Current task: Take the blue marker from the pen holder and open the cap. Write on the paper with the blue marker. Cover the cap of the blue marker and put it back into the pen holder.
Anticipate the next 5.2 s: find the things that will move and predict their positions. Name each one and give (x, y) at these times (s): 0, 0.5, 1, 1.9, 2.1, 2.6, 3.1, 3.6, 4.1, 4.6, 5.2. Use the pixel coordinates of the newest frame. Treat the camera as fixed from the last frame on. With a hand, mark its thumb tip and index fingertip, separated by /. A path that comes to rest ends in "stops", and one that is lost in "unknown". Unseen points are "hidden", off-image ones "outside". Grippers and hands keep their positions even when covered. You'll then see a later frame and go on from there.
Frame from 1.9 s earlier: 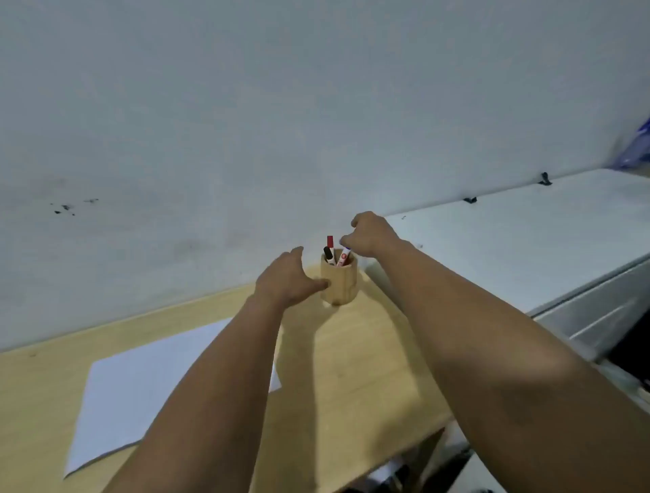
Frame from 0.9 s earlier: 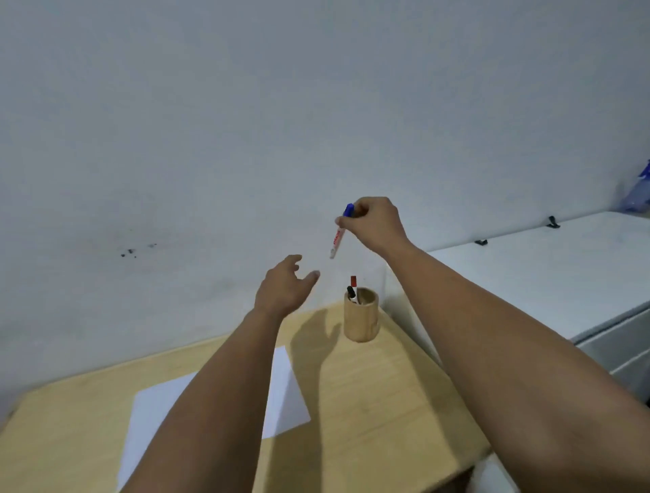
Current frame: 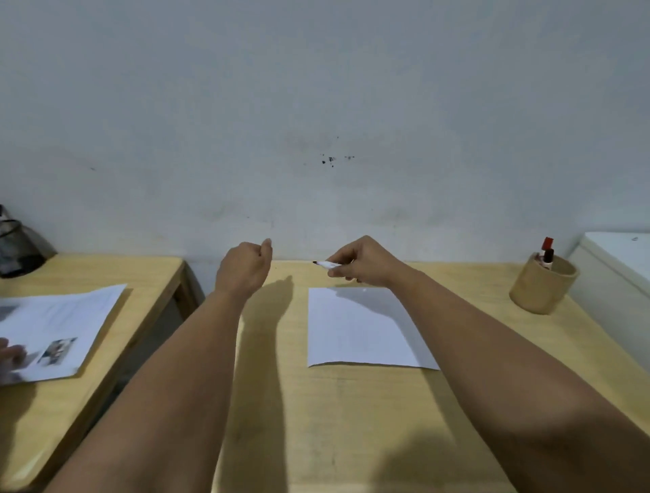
blue marker (white barrel): (335, 266) (379, 246) (370, 327) (346, 290) (344, 290) (353, 283) (370, 261) (375, 278) (460, 268) (600, 226) (570, 242)
blue marker cap: (377, 256) (289, 292) (290, 297) (290, 297) (290, 297) (290, 297) (290, 296) (341, 262) (439, 257) (609, 197) (573, 222)
left hand: (267, 238)/(257, 271) (303, 285)/(279, 287) (338, 352)/(332, 323) (341, 350)/(310, 314) (339, 350)/(308, 314) (339, 349)/(308, 314) (300, 294)/(293, 282) (337, 257)/(342, 257) (438, 253)/(447, 255) (555, 279)/(516, 233) (571, 298)/(540, 265)
right hand: (333, 274)/(329, 270) (378, 243)/(366, 231) (358, 325)/(362, 307) (324, 288)/(332, 304) (322, 288)/(329, 303) (327, 275)/(334, 287) (376, 261)/(378, 261) (389, 285)/(386, 281) (471, 276)/(474, 275) (601, 234)/(600, 226) (548, 247)/(552, 248)

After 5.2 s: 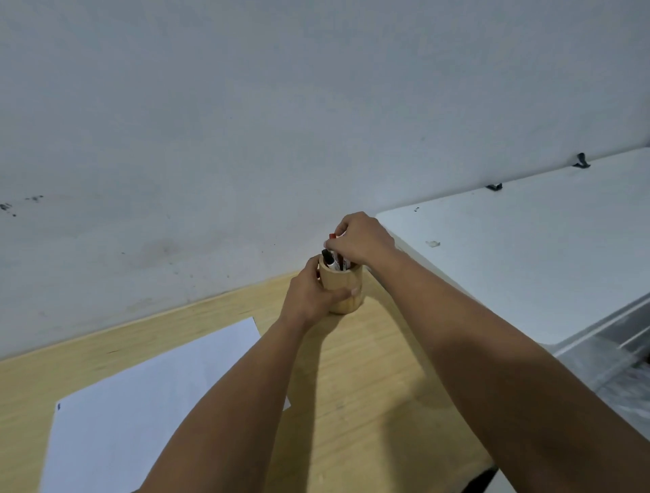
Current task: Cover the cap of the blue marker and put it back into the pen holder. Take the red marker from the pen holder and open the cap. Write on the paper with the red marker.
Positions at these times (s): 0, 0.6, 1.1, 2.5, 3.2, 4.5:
blue marker (white barrel): (343, 235) (330, 255) stops
blue marker cap: (341, 214) (327, 242) stops
red marker (white barrel): (337, 256) (352, 177) (196, 281) (116, 310) (85, 381) (123, 317)
red marker cap: (332, 237) (340, 127) (137, 262) outside outside (5, 421)
left hand: (357, 293)/(332, 262) (333, 264)/(303, 239) (87, 234)/(122, 288) (17, 440)/outside outside/(5, 432) (18, 416)/(15, 395)
right hand: (330, 243)/(336, 242) (339, 133)/(340, 138) (154, 272)/(160, 275) (91, 301)/(78, 320) (52, 395)/(64, 411) (113, 310)/(119, 314)

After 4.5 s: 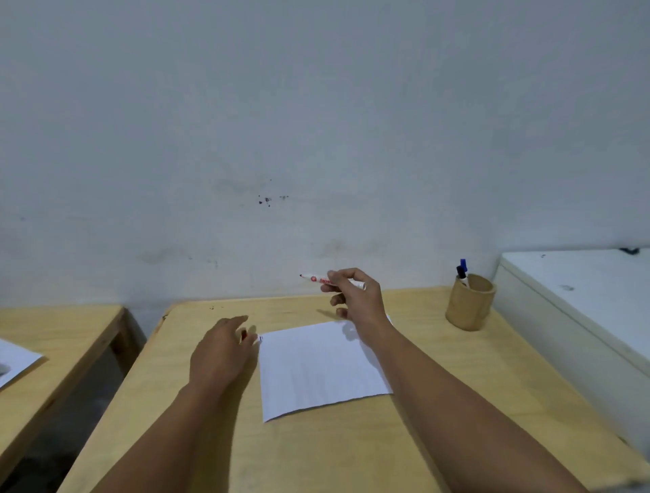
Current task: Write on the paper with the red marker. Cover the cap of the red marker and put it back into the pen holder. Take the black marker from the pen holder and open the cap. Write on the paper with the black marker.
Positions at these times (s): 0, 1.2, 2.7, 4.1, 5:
red marker (white barrel): (333, 283) (413, 295) (466, 283) stops
red marker cap: (244, 333) (384, 285) (465, 275) stops
black marker (white barrel): (465, 282) (465, 282) (485, 257) (298, 283) (294, 316)
black marker cap: (461, 271) (461, 271) (496, 232) hidden (232, 331)
left hand: (253, 332)/(246, 319) (379, 282)/(383, 284) (495, 309)/(464, 270) (234, 311)/(222, 321) (272, 382)/(248, 350)
right hand: (329, 276)/(331, 281) (419, 304)/(424, 298) (488, 234)/(492, 241) (295, 284)/(295, 278) (264, 307)/(277, 330)

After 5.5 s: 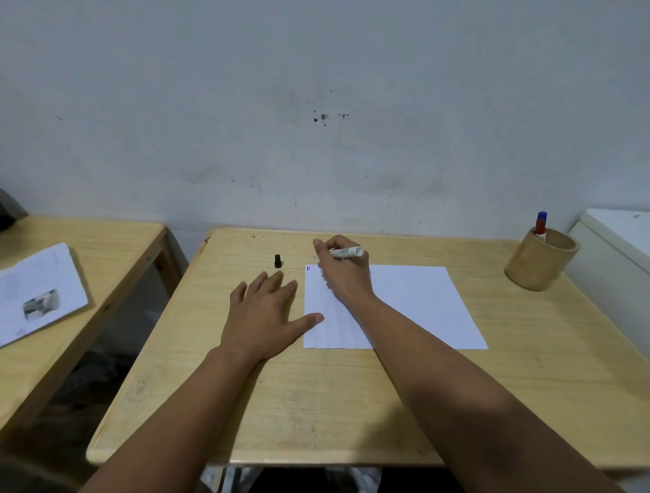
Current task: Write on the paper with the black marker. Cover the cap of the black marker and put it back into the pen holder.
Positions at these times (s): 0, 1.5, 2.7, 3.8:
black marker (white barrel): (343, 253) (361, 230) (437, 226) (547, 237)
black marker cap: (277, 261) (277, 261) (375, 204) (508, 221)
left hand: (318, 313)/(294, 281) (319, 306)/(289, 279) (371, 202)/(372, 198) (507, 220)/(509, 224)
right hand: (317, 241)/(324, 261) (336, 213)/(340, 226) (445, 232)/(443, 226) (548, 244)/(553, 243)

